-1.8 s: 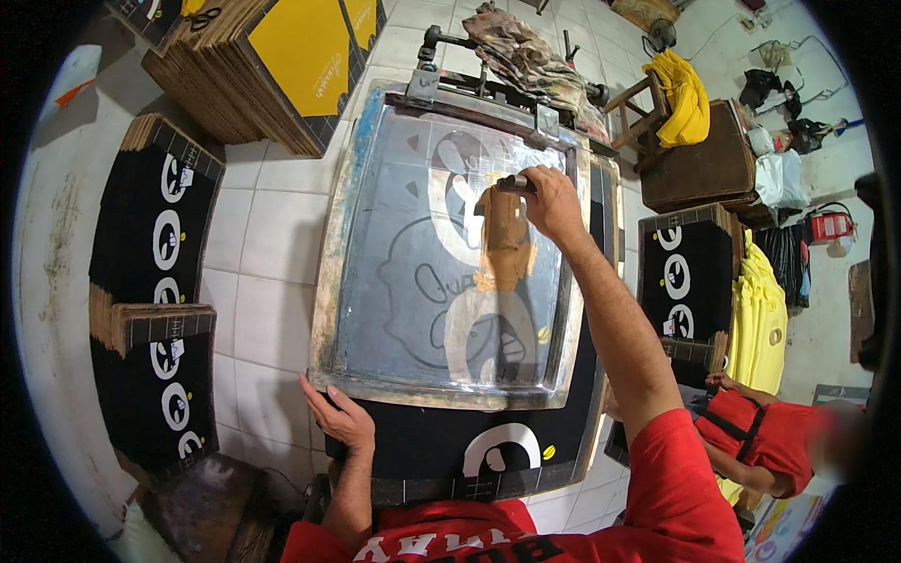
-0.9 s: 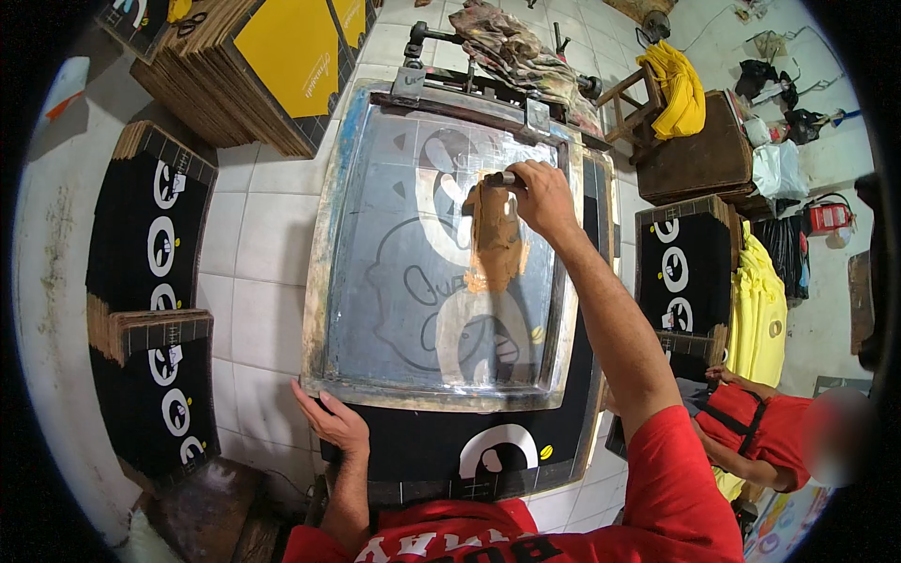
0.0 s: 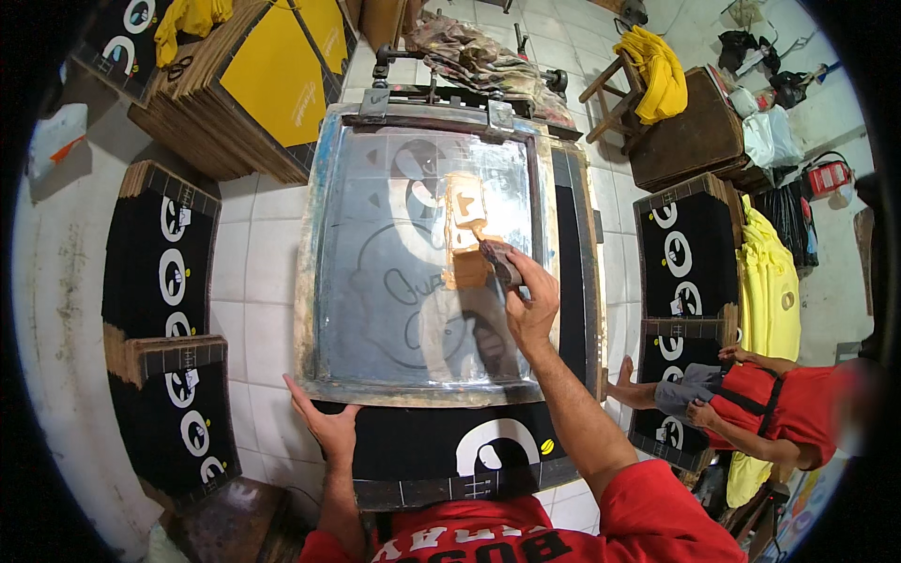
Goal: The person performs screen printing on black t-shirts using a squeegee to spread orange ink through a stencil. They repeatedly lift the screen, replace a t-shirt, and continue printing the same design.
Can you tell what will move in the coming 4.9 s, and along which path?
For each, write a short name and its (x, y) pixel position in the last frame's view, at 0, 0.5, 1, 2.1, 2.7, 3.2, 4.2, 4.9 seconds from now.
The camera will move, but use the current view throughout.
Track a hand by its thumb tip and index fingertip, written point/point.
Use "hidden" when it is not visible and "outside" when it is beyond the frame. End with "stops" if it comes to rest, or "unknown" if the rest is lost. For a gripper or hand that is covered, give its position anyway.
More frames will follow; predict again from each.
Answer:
small squeegee: (500, 263) (478, 257) (474, 157) (791, 111) hidden hidden hidden hidden
hinged screen printing frame: (429, 256) (425, 259) (425, 259) (455, 177) (382, 2) outside (515, 6) (525, 10)
black t-shirt on board: hidden hidden hidden hidden hidden hidden (358, 386) (316, 345)
left hand: (357, 400)/(284, 374) (357, 401)/(284, 378) (358, 404)/(285, 384) (381, 350)/(306, 321) (415, 361)/(390, 337) (364, 370)/(337, 351) (346, 471)/(337, 458) (295, 437)/(292, 439)
right hand: (516, 287)/(514, 255) (487, 269)/(488, 251) (478, 166)/(484, 144) (768, 122)/(787, 81) (600, 469)/(587, 468) unknown

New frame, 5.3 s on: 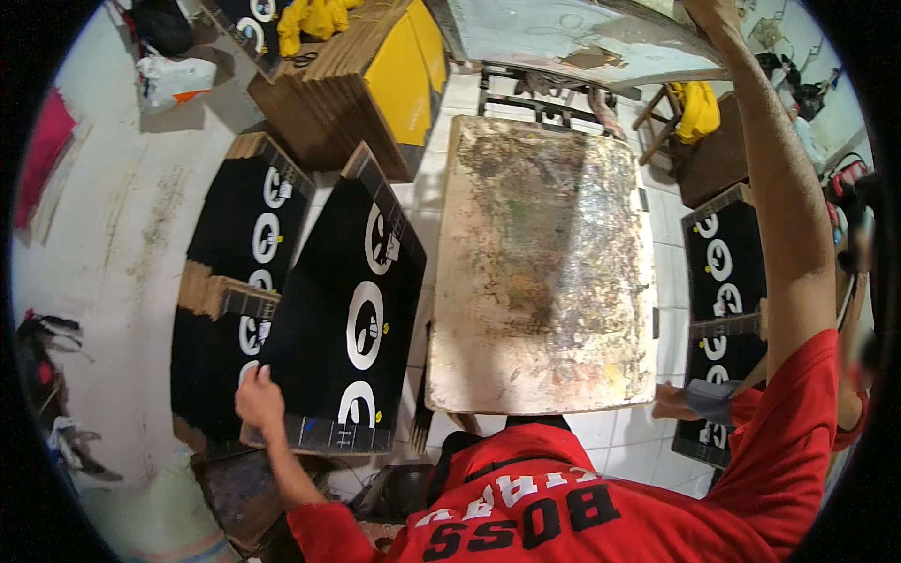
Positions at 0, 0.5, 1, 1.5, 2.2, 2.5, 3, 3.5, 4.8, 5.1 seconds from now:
small squeegee: outside outside hidden hidden hidden (663, 90) (569, 195) (550, 161) (560, 201) (556, 178)
hinged screen printing frame: (584, 35) (566, 30) (563, 42) (557, 36) (561, 33) (572, 119) (522, 212) (522, 212) (520, 203) (520, 203)
black t-shirt on board: (342, 310) (241, 319) (477, 302) (538, 288) stops
left hand: (261, 369)/(253, 370) (185, 485)/(195, 483) (354, 384)/(361, 393) (440, 376)/(415, 363) (437, 361)/(405, 350) (433, 266)/(415, 247) (435, 297)/(433, 312) (494, 331)/(470, 290) (491, 312)/(480, 290) (492, 313)/(480, 289)
right hand: outside outside (677, 4)/outside outside outside (667, 112)/(677, 96) (581, 206)/(579, 191) (563, 171)/(559, 163) (573, 207)/(569, 199) (564, 184)/(563, 171)

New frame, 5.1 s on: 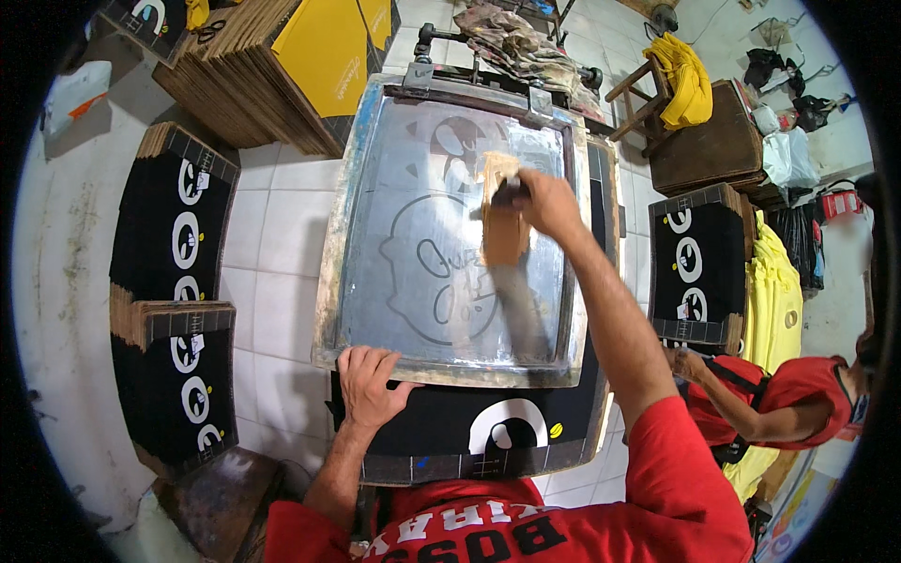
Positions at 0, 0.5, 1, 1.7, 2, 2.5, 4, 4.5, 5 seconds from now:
small squeegee: (508, 191) (494, 234) (581, 321) hidden hidden hidden hidden hidden hidden
hinged screen printing frame: (455, 232) (469, 231) (549, 263) (513, 72) (497, 20) (503, 45) (544, 7) (539, 3) outside
black t-shirt on board: hidden hidden hidden hidden hidden (353, 402) (355, 309) (474, 300) (473, 285)
left hand: (414, 380)/(397, 356) (411, 380)/(392, 356) (412, 376)/(371, 331) (336, 422)/(353, 420) (359, 441)/(358, 432) (338, 436)/(336, 428) (251, 452)/(255, 447) (371, 441)/(343, 435) (367, 423)/(334, 410)
right hand: (518, 201)/(519, 182) (496, 245)/(503, 226) (593, 345)/(609, 318) unknown

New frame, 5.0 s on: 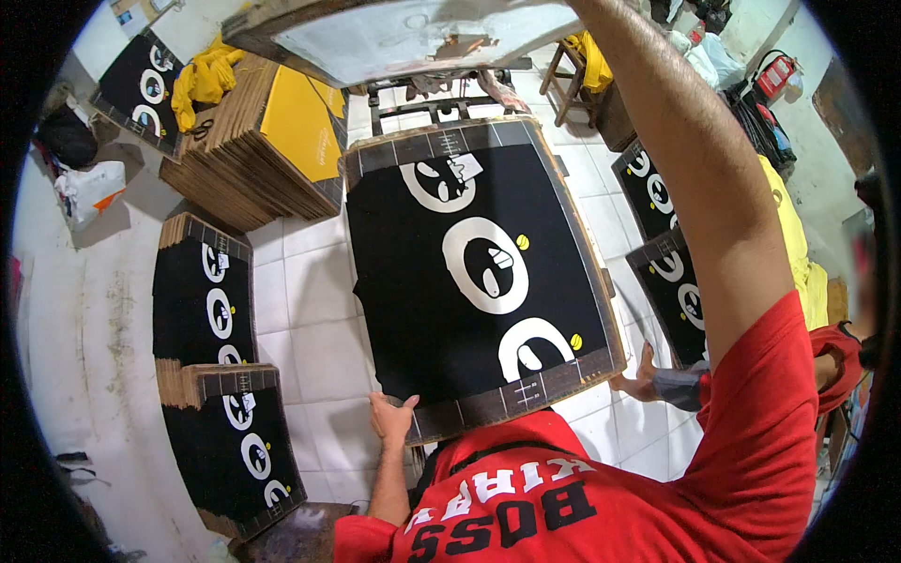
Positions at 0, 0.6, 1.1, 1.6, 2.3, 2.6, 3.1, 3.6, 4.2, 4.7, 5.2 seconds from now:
small squeegee: hidden (511, 215) (457, 154) (468, 195) (469, 208) (469, 187) (454, 146) (482, 216) (523, 20) outside outside
hinged screen printing frame: (415, 38) (443, 194) (440, 214) (439, 217) (440, 216) (437, 211) (435, 212) (439, 211) (429, 101) (440, 39) (448, 50)
left hand: (414, 398)/(384, 396) (324, 290)/(344, 280) (446, 334)/(408, 306) (446, 341)/(412, 311) (440, 333)/(416, 309) (437, 327)/(417, 309) (436, 327)/(416, 309) (439, 323)/(416, 305) (302, 288)/(299, 288) (419, 433)/(418, 430) (398, 433)/(396, 430)
right hand: outside (518, 219)/(519, 196) (469, 158)/(465, 153) (481, 193)/(475, 185) (487, 210)/(479, 203) (484, 190)/(476, 183) (462, 151)/(460, 138) (503, 233)/(489, 206) (524, 28)/(534, 7) outside outside

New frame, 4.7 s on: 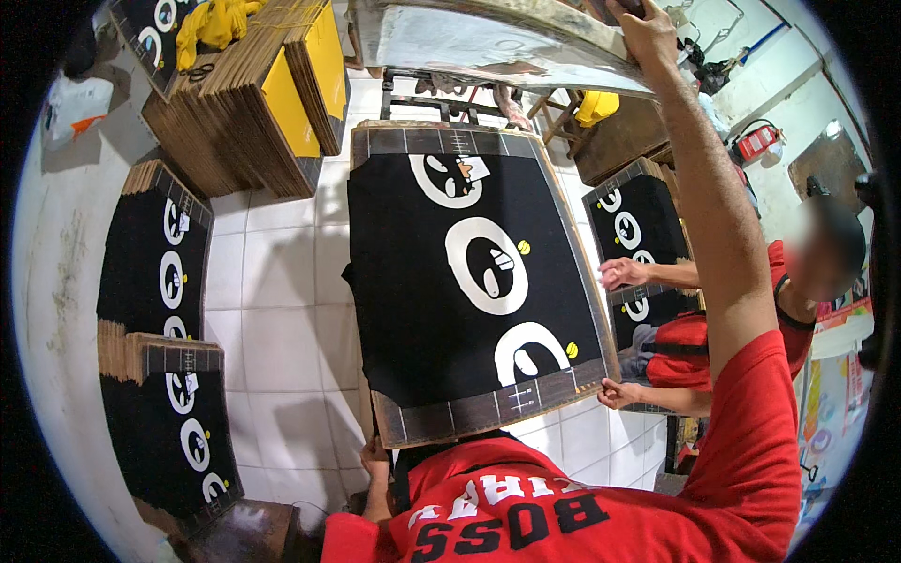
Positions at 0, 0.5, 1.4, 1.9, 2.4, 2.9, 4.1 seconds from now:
small squeegee: (619, 8) (620, 9) outside (594, 10) (594, 9) (594, 8) (458, 155)
hinged screen printing frame: (507, 42) (508, 54) (491, 35) (493, 43) (494, 29) (512, 48) (435, 212)
black t-shirt on board: hidden (362, 380) (190, 333) (451, 292) (466, 280) stops
left hand: (377, 436)/(375, 433) (358, 434)/(355, 431) (195, 531)/(204, 528) (359, 403)/(339, 402) (386, 391)/(359, 392) (382, 379)/(345, 378) (423, 338)/(395, 303)
right hand: (614, 5)/(626, 0) (613, 8)/outside outside (596, 4)/(608, 3) outside (602, 7)/(613, 8) (473, 159)/(468, 152)

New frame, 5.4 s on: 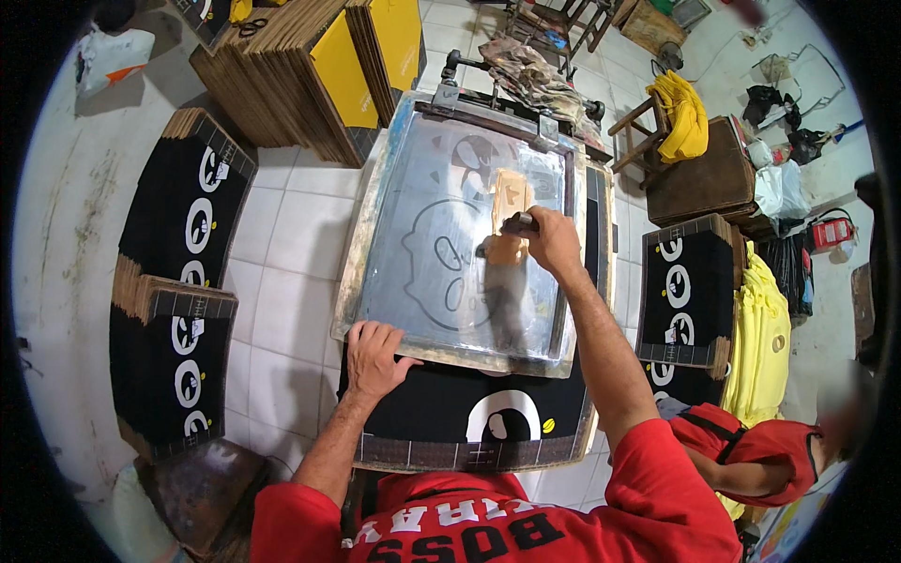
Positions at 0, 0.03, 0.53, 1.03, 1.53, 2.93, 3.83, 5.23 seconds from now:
small squeegee: (520, 224) (519, 226) (522, 165) (513, 268) (704, 142) (752, 64) (720, 40) (716, 40)
hinged screen printing frame: (465, 236) (464, 237) (457, 241) (470, 236) (519, 160) (576, 77) (555, 50) (583, 68)
black t-shirt on board: hidden hidden hidden hidden hidden (275, 324) (407, 326) (485, 314)
left hand: (415, 361)/(402, 334) (416, 361)/(402, 334) (419, 360)/(403, 335) (420, 359)/(403, 334) (329, 243)/(291, 204) (202, 387)/(202, 386) (280, 413)/(282, 418) (366, 393)/(333, 380)
right hand: (527, 234)/(526, 227) (527, 235)/(527, 227) (526, 175)/(531, 159) (524, 288)/(524, 264) (704, 166)/(720, 144) (740, 55)/(750, 51) (721, 42)/(738, 47) (729, 40)/(739, 42)

